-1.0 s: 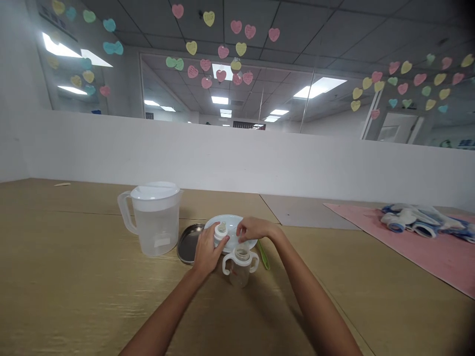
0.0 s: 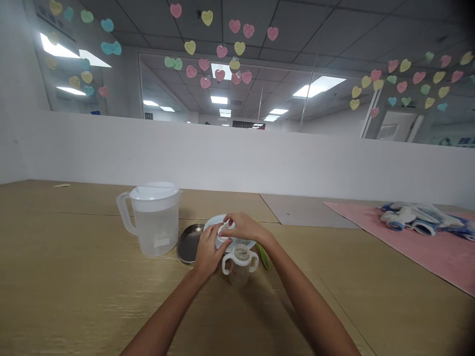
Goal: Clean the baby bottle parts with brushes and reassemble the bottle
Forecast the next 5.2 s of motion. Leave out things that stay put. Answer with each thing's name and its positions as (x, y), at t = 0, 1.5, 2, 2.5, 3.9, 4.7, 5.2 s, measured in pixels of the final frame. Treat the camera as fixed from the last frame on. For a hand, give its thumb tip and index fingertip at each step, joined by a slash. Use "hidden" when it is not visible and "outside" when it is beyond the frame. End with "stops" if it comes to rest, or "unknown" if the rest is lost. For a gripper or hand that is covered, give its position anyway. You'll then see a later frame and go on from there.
translucent plastic pitcher: (156, 220) (156, 220) (156, 220) (167, 218) (166, 215) (157, 220) (157, 220)
yellow sponge brush with green handle: (263, 256) (263, 256) (263, 256) (263, 256) (263, 256) (269, 228) (274, 219)
left hand: (229, 238)/(225, 225) (200, 225)/(192, 214) unknown
right hand: (222, 234)/(224, 228) (238, 231)/(238, 227) (273, 227)/(270, 228) unknown

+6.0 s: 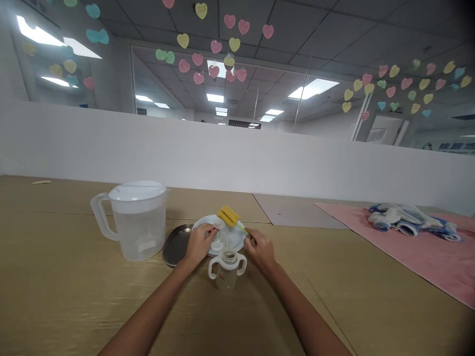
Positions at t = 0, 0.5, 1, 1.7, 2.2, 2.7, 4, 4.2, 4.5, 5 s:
yellow sponge brush with green handle: (237, 224) (232, 238) (237, 228) (241, 222) (244, 221) (229, 237) (234, 221) (237, 221) stops
bottle straw with round disc and weight: (215, 228) (207, 221) (188, 213) (177, 231) (167, 246) stops
clear dome bottle cap: hidden hidden hidden hidden hidden (193, 218) (209, 236) (191, 226) (189, 234) (185, 239)
left hand: (218, 229)/(220, 232) (211, 224)/(212, 224) (195, 216)/(192, 218) (192, 227)/(193, 226) (216, 228)/(214, 219) (191, 221)/(188, 212) (208, 239)/(206, 223) (193, 229)/(191, 215) (185, 236)/(187, 219) (219, 237)/(226, 234)
right hand: (248, 239)/(243, 232) (246, 245)/(240, 238) (252, 238)/(246, 231) (254, 233)/(249, 226) (255, 232)/(250, 226) (247, 243)/(239, 236) (246, 234)/(241, 227) (250, 232)/(246, 225) stops

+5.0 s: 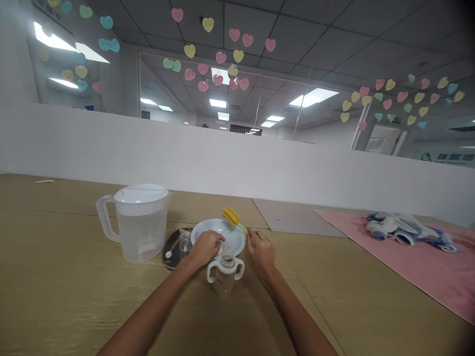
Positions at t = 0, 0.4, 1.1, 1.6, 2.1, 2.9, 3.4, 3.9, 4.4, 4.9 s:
yellow sponge brush with green handle: (239, 224) (240, 224) (231, 235) (231, 234) (232, 230) (232, 233) (230, 237) (232, 232) stops
white bottle collar ring: (216, 250) (216, 250) (216, 250) (216, 250) (216, 250) (207, 237) (185, 231) (184, 238) (185, 246) (185, 248)
clear silicone nipple: hidden (223, 233) (185, 230) (187, 240) hidden hidden hidden hidden hidden hidden
left hand: (218, 241)/(224, 239) (220, 234)/(224, 229) (186, 230)/(191, 230) (184, 246)/(190, 250) (200, 237)/(207, 234) (210, 241)/(211, 234) (190, 230)/(189, 227) (189, 239)/(190, 233) (190, 250)/(190, 241) (194, 253)/(189, 242)
right hand: (250, 235)/(247, 230) (251, 234)/(248, 229) (244, 243)/(240, 237) stops

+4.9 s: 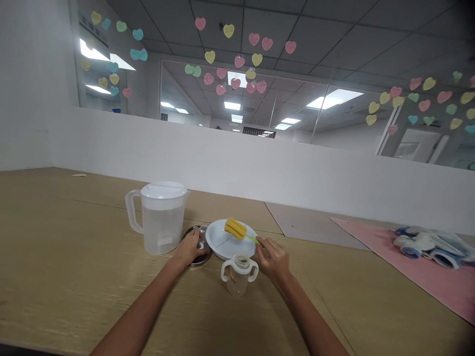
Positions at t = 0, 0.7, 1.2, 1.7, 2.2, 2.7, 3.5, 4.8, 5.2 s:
baby bottle with white handles: (239, 275) (239, 275) (228, 243) (212, 230) (212, 232) (219, 235) (212, 233) (234, 274) (234, 274)
yellow sponge brush with green handle: (246, 234) (247, 235) (259, 227) (247, 232) (244, 236) (240, 238) (264, 240) (264, 250) (264, 250)
bottle straw with round disc and weight: (189, 245) (189, 245) (189, 245) (189, 245) (189, 245) (189, 245) hidden hidden (196, 230)
thin wire straw brush: (223, 241) (223, 241) (223, 241) (223, 241) (223, 241) (223, 241) (223, 241) (223, 241) (235, 239)
left hand: (208, 250)/(203, 240) (239, 267)/(240, 250) (230, 250)/(222, 229) (221, 234)/(216, 217) (219, 239)/(224, 224) (224, 242)/(233, 230) (218, 237)/(214, 218) unknown
right hand: (259, 245)/(256, 239) (260, 244)/(256, 240) (267, 243)/(261, 231) (262, 242)/(254, 233) (263, 241)/(252, 236) (255, 246)/(247, 240) (274, 249)/(270, 249) (236, 236)/(232, 234) (236, 235)/(232, 237)

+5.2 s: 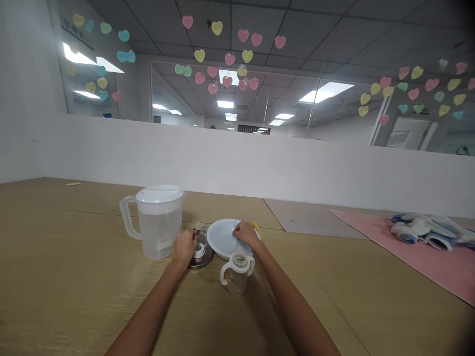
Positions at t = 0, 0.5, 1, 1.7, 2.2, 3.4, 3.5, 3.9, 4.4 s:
bottle straw with round disc and weight: (196, 232) (214, 230) (221, 235) (217, 236) (221, 236) (221, 237) (221, 238) (215, 237) (220, 237)
thin wire straw brush: (236, 238) (239, 200) (237, 205) hidden hidden hidden hidden hidden hidden
left hand: (195, 235)/(197, 236) (214, 229)/(217, 227) (222, 237)/(225, 238) (221, 236)/(224, 234) (222, 237)/(225, 239) (225, 238)/(228, 240) (225, 238)/(228, 240) (221, 237)/(223, 241) (223, 239)/(225, 246)
right hand: (237, 234)/(234, 236) (238, 214)/(237, 207) (226, 221)/(226, 219) (221, 233)/(218, 235) (216, 213)/(226, 234) (218, 221)/(220, 223) (219, 223)/(220, 226) (214, 227)/(220, 232) (217, 219)/(223, 229)

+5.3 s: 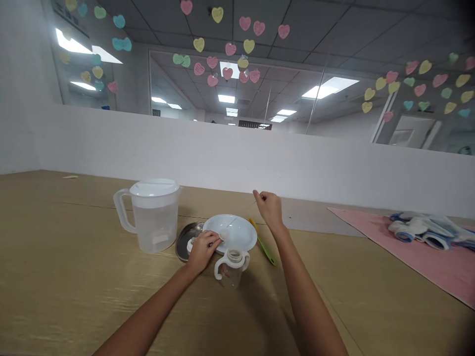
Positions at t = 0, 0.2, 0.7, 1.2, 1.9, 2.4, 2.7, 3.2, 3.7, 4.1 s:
white bottle collar ring: (191, 244) (191, 244) (191, 244) (191, 244) hidden hidden hidden (197, 235) (203, 238) (210, 231)
bottle straw with round disc and weight: (223, 237) (224, 238) (223, 239) (219, 229) (224, 221) (228, 213) (239, 217) (237, 228) (236, 229) (233, 245)
thin wire straw brush: (239, 213) (237, 225) (236, 232) (231, 233) (221, 237) (221, 237) (221, 237) (221, 237) (221, 237) hidden
left hand: (222, 239)/(225, 243) (222, 239)/(225, 242) (223, 238)/(225, 243) (220, 236)/(223, 236) (195, 231)/(196, 235) (195, 235)/(196, 238) (194, 234)/(194, 236) (192, 233)/(194, 234) (198, 239)/(201, 237) (204, 234)/(207, 229)
right hand: (255, 192)/(260, 207) (249, 209)/(253, 218) (245, 218)/(249, 220) (219, 234)/(218, 232) (236, 248)/(233, 247) (224, 210)/(225, 216) (236, 214)/(237, 219) (234, 227)/(234, 231) (233, 228)/(234, 231) (239, 255)/(230, 244)

